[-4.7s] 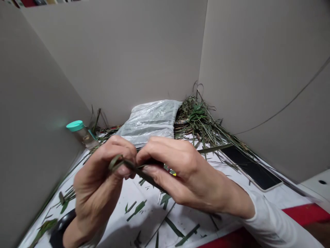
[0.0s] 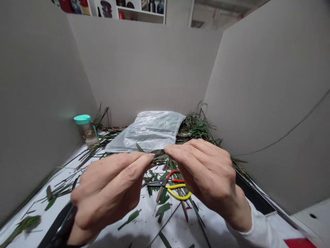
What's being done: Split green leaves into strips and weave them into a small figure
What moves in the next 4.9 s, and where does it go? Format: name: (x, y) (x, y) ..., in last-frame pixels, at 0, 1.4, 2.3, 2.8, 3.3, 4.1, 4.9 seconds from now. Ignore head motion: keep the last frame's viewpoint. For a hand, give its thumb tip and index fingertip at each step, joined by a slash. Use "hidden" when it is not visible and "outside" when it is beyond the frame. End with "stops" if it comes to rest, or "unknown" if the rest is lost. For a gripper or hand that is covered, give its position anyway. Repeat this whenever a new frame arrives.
partly woven long green leaf: (158, 154) (142, 149) (155, 161) (163, 159) (156, 149) (145, 161) (147, 161)
right hand: (179, 157)/(166, 155) (163, 179)/(174, 173) (152, 178)/(152, 175) (166, 161)/(165, 171) (162, 156)/(157, 154) (165, 171)/(150, 177) (161, 165)/(157, 185)

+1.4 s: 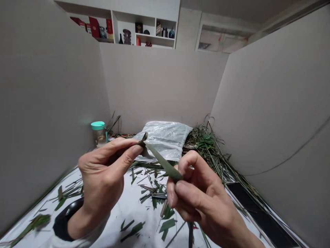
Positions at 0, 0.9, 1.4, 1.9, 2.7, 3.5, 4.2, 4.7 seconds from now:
partly woven long green leaf: (157, 157) (168, 169) (175, 168) (169, 158) (157, 168) (160, 169) (173, 175) (167, 175)
left hand: (137, 146)/(139, 143) (158, 160)/(156, 154) (169, 172)/(167, 166) (163, 164)/(161, 156) (155, 153)/(151, 159) (158, 162)/(152, 167) (174, 168)/(173, 160) (166, 165)/(165, 161)
right hand: (177, 186)/(185, 182) (165, 185)/(166, 183) (178, 171)/(177, 179) (174, 165)/(170, 163) (175, 181)/(161, 184) (172, 174)/(169, 193) (177, 175)/(174, 183) (173, 181)/(178, 190)

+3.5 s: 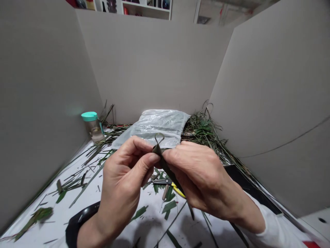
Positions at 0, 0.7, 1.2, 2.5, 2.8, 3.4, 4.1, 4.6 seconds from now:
partly woven long green leaf: (162, 160) (176, 165) (169, 165) (173, 167) (176, 166) (173, 157) (176, 152) (184, 169)
left hand: (160, 152)/(153, 158) (177, 158)/(176, 149) (168, 154)/(167, 151) (175, 154)/(169, 157) (173, 152)/(166, 158) (173, 156)/(167, 162) (177, 153)/(174, 156) (178, 163)/(178, 169)
right hand: (175, 164)/(173, 184) (180, 165)/(178, 173) (176, 171)/(183, 180) (175, 167)/(184, 183) (177, 162)/(180, 165) (175, 165)/(174, 171) (177, 158)/(182, 171) (179, 158)/(183, 164)

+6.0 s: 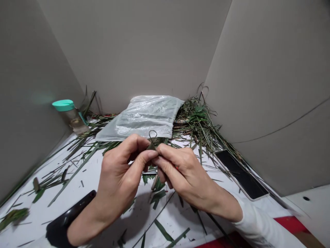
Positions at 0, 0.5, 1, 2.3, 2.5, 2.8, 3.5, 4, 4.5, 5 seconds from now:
partly woven long green leaf: (154, 148) (153, 146) (158, 149) (158, 150) (150, 155) (147, 161) (155, 173) (153, 171) (151, 171) (150, 170)
left hand: (152, 148)/(150, 157) (155, 147)/(148, 153) (162, 146)/(155, 156) (158, 148)/(153, 154) (152, 155)/(145, 162) (141, 151)/(135, 157) (139, 156)/(134, 162) (142, 157)/(140, 165) (141, 157)/(140, 168) (141, 158)/(138, 165)
right hand: (156, 158)/(164, 174) (152, 158)/(162, 173) (158, 157)/(165, 170) (155, 156)/(157, 166) (148, 161)/(150, 173) (147, 166)/(148, 180) (161, 179)/(160, 188) (158, 175)/(154, 167) (158, 172)/(156, 179) (158, 179)/(164, 184)

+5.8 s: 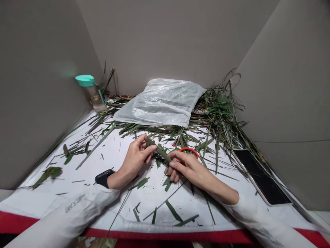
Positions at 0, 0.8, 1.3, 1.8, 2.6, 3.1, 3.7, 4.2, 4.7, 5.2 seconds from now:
partly woven long green leaf: (161, 152) (153, 148) (156, 149) (159, 149) (161, 147) (160, 149) (159, 150) (158, 148) stops
left hand: (160, 145)/(150, 147) (156, 147)/(148, 148) (159, 149)/(157, 150) (158, 146)/(158, 146) (156, 142)/(154, 144) (157, 143)/(157, 152) (156, 143)/(155, 150) (148, 137)/(149, 146) (144, 134)/(145, 143) (142, 133)/(144, 143)
right hand: (168, 161)/(166, 162) (157, 150)/(159, 156) (161, 153)/(163, 159) (162, 153)/(161, 158) (168, 150)/(167, 154) (165, 152)/(168, 161) (163, 154)/(165, 162) (168, 155)/(167, 162) (172, 154)/(172, 163) (174, 153)/(176, 162)

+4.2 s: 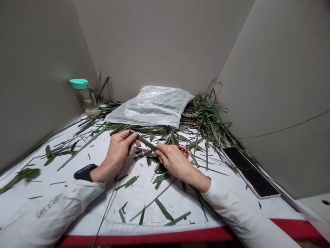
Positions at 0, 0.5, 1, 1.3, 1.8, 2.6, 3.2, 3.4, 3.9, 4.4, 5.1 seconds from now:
partly woven long green leaf: (148, 144) (149, 144) (150, 143) (151, 150) (150, 150) (146, 148) (142, 145) (144, 145) (145, 143) (145, 143) (149, 140)
left hand: (138, 132)/(139, 142) (134, 130)/(135, 140) (133, 130)/(134, 140) (137, 132)/(137, 143) (136, 132)/(135, 142) (146, 139)/(143, 150) (145, 142)/(142, 154) (144, 142)/(141, 154) (147, 141)/(142, 151) (145, 142)/(141, 152) (148, 140)/(146, 146)
right hand: (159, 153)/(158, 159) (162, 151)/(163, 160) (165, 150)/(167, 158) (154, 161)/(154, 170) (154, 160)/(154, 172) (148, 144)/(147, 141) (146, 148)/(146, 157) (147, 150)/(146, 158) (147, 148)/(145, 157) (146, 150)/(143, 157) (150, 144)/(151, 154)

